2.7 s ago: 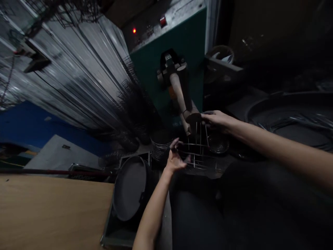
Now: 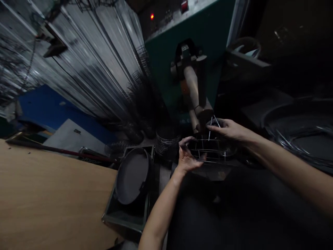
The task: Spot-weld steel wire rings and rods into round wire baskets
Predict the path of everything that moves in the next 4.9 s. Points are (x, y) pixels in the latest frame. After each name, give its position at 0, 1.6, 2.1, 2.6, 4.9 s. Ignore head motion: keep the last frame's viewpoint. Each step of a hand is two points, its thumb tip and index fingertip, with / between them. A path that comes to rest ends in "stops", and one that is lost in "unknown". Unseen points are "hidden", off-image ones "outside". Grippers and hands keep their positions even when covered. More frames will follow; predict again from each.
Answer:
round wire basket with arched handles: (212, 148) (231, 185) (229, 191) (222, 189) (223, 192)
left hand: (206, 154)/(192, 139) (226, 139)/(231, 141) (191, 152)/(196, 157) (196, 147)/(199, 152) (218, 158)/(218, 150)
right hand: (204, 128)/(208, 128) (230, 144)/(227, 141) (225, 153)/(228, 155) (209, 170)/(208, 164) (228, 181)/(221, 176)

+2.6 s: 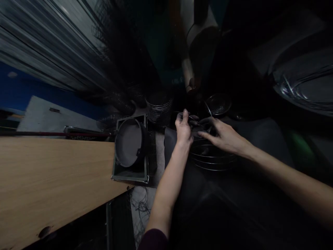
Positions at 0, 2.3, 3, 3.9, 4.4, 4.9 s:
round wire basket with arched handles: (211, 146) (212, 150) (207, 144) (203, 131) (198, 114) (192, 105)
left hand: (187, 107)/(190, 113) (211, 115)/(213, 104) (191, 159)/(177, 133) (193, 138)/(176, 125) (188, 117)/(173, 101) (181, 103)/(164, 87)
right hand: (200, 130)/(199, 124) (220, 139)/(213, 134) (214, 114)/(210, 111) unknown

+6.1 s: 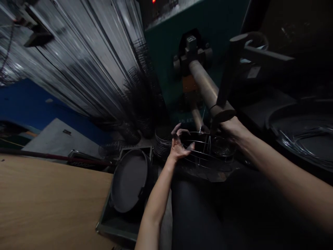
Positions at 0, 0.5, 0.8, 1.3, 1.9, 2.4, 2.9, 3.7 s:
round wire basket with arched handles: (205, 149) (208, 151) (234, 182) (266, 208) (246, 214) (259, 219) (255, 222) (246, 209)
left hand: (195, 144)/(182, 126) (197, 148)/(184, 128) (229, 208)/(237, 197) outside (223, 186)/(217, 169) (255, 160)/(274, 168) (256, 167)/(252, 170) (227, 240)/(227, 214)
right hand: (207, 117)/(216, 119) (216, 115)/(220, 113) (244, 142)/(254, 146) (308, 186)/(315, 177) (247, 169)/(230, 159) (235, 149)/(223, 142) (255, 208)/(240, 201) (238, 193)/(240, 191)

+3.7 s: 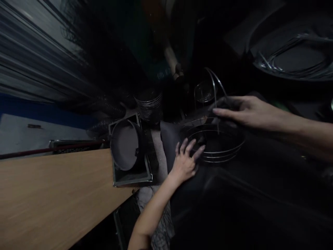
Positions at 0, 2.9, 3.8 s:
round wire basket with arched handles: (215, 132) (180, 89) (212, 99)
left hand: (202, 158)/(202, 142) (170, 94)/(150, 78) (202, 95)/(205, 100)
right hand: (207, 119)/(210, 119) (175, 55)/(181, 50) (202, 118)/(199, 119)

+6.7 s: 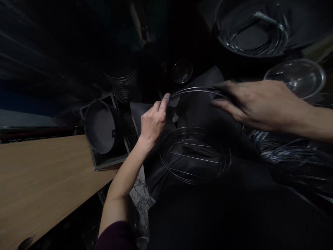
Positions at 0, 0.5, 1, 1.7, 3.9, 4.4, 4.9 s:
round wire basket with arched handles: (197, 142) (192, 144) (189, 138) (179, 111) hidden hidden (164, 69)
left hand: (159, 108)/(165, 95) (165, 95)/(172, 83) (155, 84)/(159, 76) (130, 48)/(137, 49) unknown
right hand: (210, 103)/(212, 87) (199, 87)/(191, 79) (190, 72)/(175, 66) (170, 34)/(157, 29) (243, 57)/(231, 61) (276, 81)/(281, 79) (265, 55)/(260, 61)

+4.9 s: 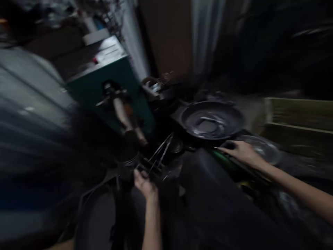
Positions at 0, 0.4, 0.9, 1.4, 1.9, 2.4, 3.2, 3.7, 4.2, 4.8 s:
round wire basket with arched handles: (159, 163) (143, 168) (140, 168) (139, 168) (140, 169) (136, 169) (154, 182) (156, 181) (158, 171) (154, 174)
left hand: (133, 172)/(139, 175) (125, 180)/(132, 178) (119, 181)/(129, 180) (120, 178)/(128, 178) (118, 176)/(125, 174) (113, 174)/(120, 170) (128, 202)/(137, 196) (135, 186)/(142, 194) (135, 181)/(141, 195) (131, 185)/(139, 198)
right hand: (217, 148)/(218, 150) (158, 151)/(161, 152) (149, 154)/(151, 153) (148, 153)/(147, 153) (147, 151)/(146, 151) (150, 152)/(151, 153) (160, 189)/(160, 189) unknown

